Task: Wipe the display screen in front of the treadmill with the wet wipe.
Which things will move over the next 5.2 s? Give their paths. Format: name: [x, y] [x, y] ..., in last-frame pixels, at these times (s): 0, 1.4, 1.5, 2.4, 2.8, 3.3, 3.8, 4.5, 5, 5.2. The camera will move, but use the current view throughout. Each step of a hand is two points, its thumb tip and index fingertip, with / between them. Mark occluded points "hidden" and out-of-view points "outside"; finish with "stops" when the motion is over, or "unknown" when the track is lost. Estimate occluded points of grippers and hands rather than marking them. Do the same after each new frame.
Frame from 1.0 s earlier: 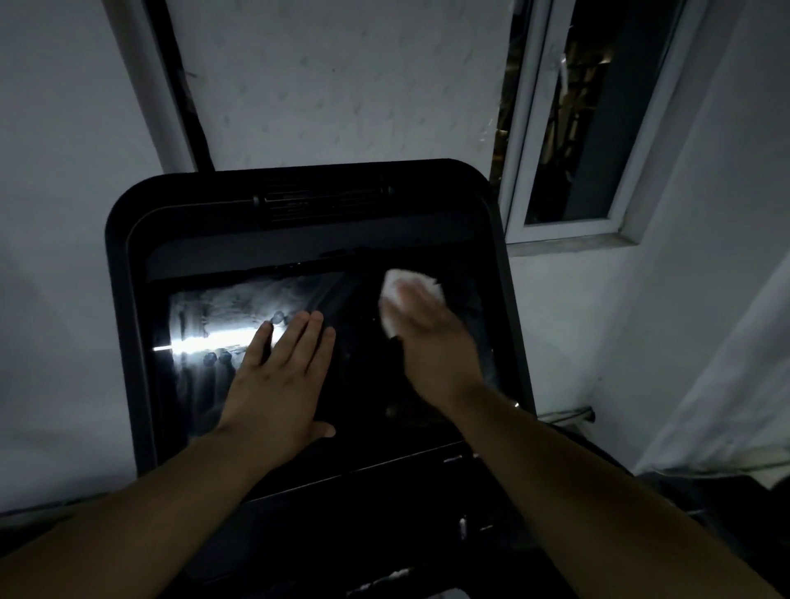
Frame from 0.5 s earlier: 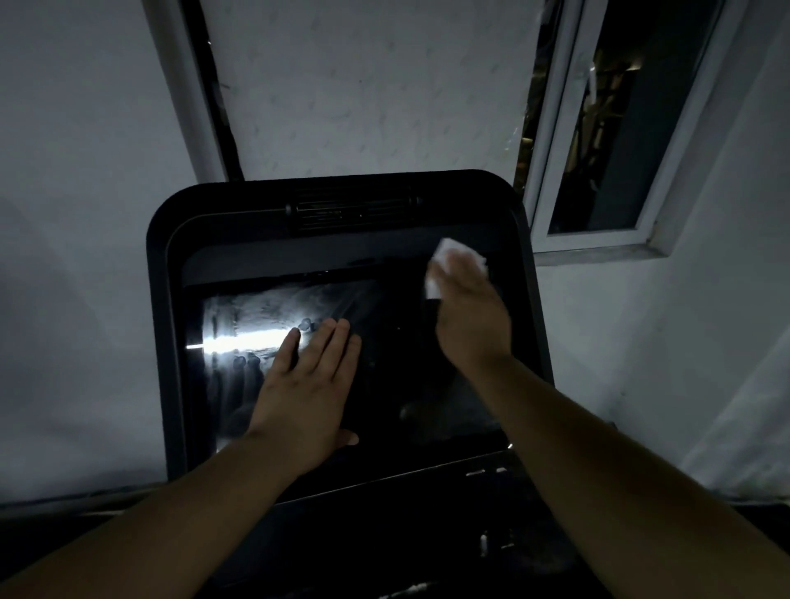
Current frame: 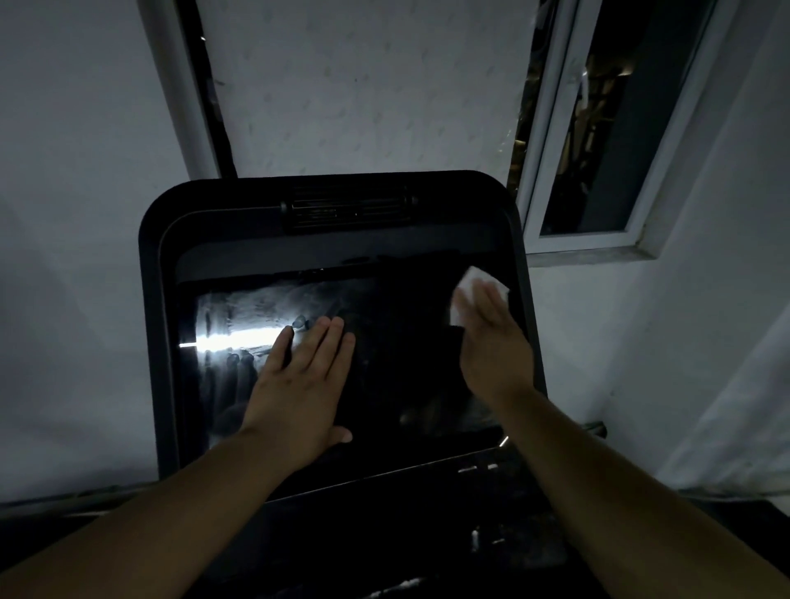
white wet wipe: [478, 293] [483, 413] [406, 434] [437, 302] [406, 322] [287, 305] [234, 295] [230, 451] [449, 425] [372, 456]
left hand: [359, 422]/[346, 325] [354, 424]/[345, 325] [355, 422]/[346, 324] [309, 441]/[298, 338] [299, 443]/[286, 339] [248, 471]/[233, 349] [191, 510]/[195, 393] [189, 492]/[168, 392] [180, 519]/[178, 401] [173, 530]/[179, 406]
right hand: [467, 334]/[464, 294] [450, 456]/[471, 416] [378, 489]/[391, 438] [397, 331]/[415, 301] [407, 361]/[389, 330] [303, 346]/[266, 315] [254, 335]/[217, 302] [252, 500]/[212, 476] [447, 465]/[439, 429] [376, 505]/[358, 462]

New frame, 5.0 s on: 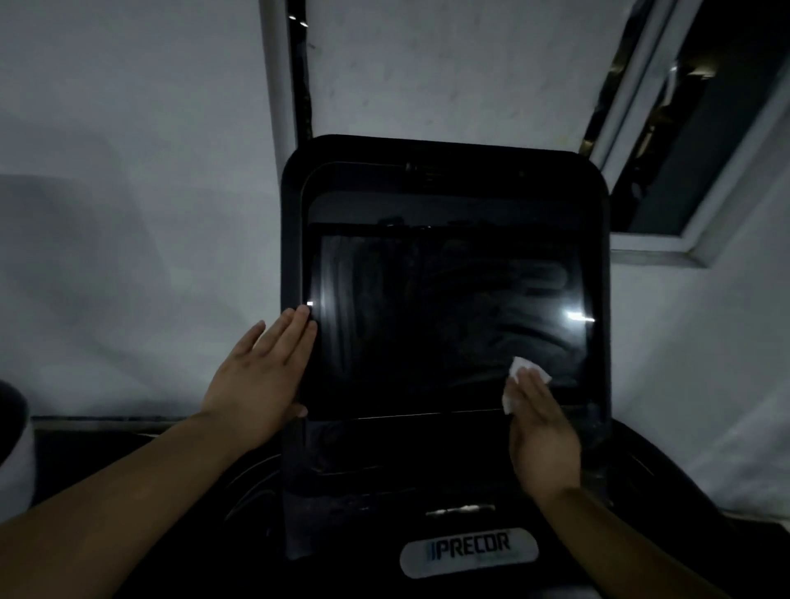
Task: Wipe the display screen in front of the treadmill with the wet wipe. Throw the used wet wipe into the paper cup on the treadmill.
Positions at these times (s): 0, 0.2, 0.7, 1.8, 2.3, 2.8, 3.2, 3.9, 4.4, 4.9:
white wet wipe: [525, 379] [453, 395] [412, 365] [476, 442] outside outside hidden hidden hidden hidden
left hand: [299, 419]/[306, 323] [292, 427]/[304, 328] [296, 425]/[309, 327] [454, 430]/[460, 415] outside outside unknown
right hand: [521, 411]/[513, 382] [453, 437]/[442, 398] [413, 408]/[401, 366] [479, 441]/[492, 464] outside unknown

